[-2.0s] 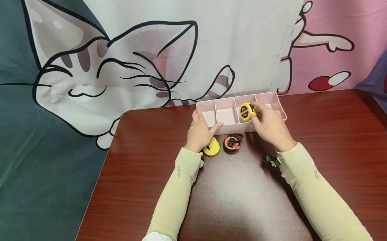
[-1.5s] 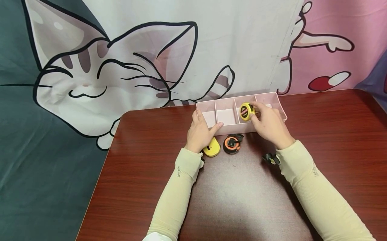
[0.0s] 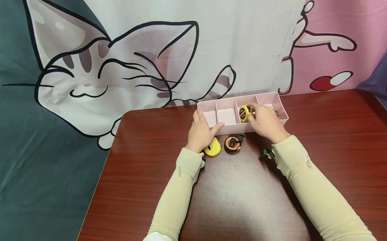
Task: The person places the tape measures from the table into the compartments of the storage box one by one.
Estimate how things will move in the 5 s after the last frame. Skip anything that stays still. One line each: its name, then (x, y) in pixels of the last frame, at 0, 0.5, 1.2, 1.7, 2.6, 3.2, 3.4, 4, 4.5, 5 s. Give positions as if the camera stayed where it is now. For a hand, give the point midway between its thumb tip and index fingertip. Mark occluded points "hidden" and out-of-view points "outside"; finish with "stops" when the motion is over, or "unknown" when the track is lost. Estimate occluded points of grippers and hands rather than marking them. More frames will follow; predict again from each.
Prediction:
right hand: (250, 108) (249, 110) (247, 111) (248, 111) (252, 120) (250, 121) (248, 120) (248, 121) (248, 118) (249, 111)

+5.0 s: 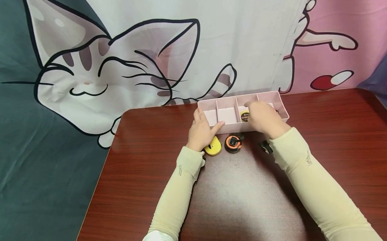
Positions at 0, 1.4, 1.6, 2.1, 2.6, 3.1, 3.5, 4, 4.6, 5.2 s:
right hand: (250, 110) (240, 119) (238, 121) (236, 126) (233, 134) (233, 141) (234, 145) stops

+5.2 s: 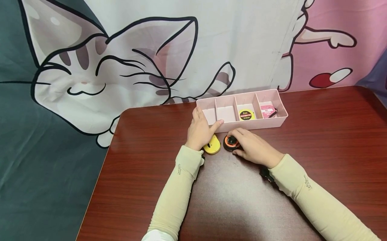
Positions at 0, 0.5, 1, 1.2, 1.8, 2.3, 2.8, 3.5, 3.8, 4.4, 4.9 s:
black and orange tape measure: (232, 142) (232, 142) (231, 142) (231, 142) (230, 140) (231, 136) (232, 137) (233, 134) (233, 132) (234, 130) (234, 125)
right hand: (232, 144) (231, 144) (230, 144) (230, 143) (229, 140) (232, 134) (231, 136) (234, 133) (236, 130) (238, 128) (239, 124)

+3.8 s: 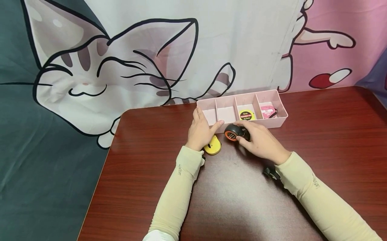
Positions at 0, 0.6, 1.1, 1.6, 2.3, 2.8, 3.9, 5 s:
black and orange tape measure: (233, 133) (234, 130) (234, 126) (234, 121) (234, 117) (233, 115) (229, 110) (226, 110)
right hand: (236, 131) (238, 128) (239, 124) (240, 120) (239, 115) (238, 113) (234, 107) (230, 106)

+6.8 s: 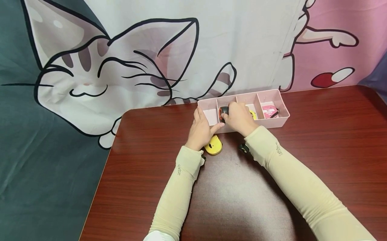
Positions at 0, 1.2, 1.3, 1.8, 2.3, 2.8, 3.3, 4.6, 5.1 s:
right hand: (226, 114) (225, 117) (225, 116) (230, 114) (236, 116) (233, 112) (229, 110) (227, 125) (225, 129)

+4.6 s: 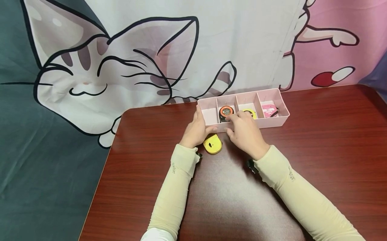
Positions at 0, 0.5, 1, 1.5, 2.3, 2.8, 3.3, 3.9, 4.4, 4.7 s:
right hand: (227, 124) (224, 128) (222, 132) (218, 138) (216, 145) stops

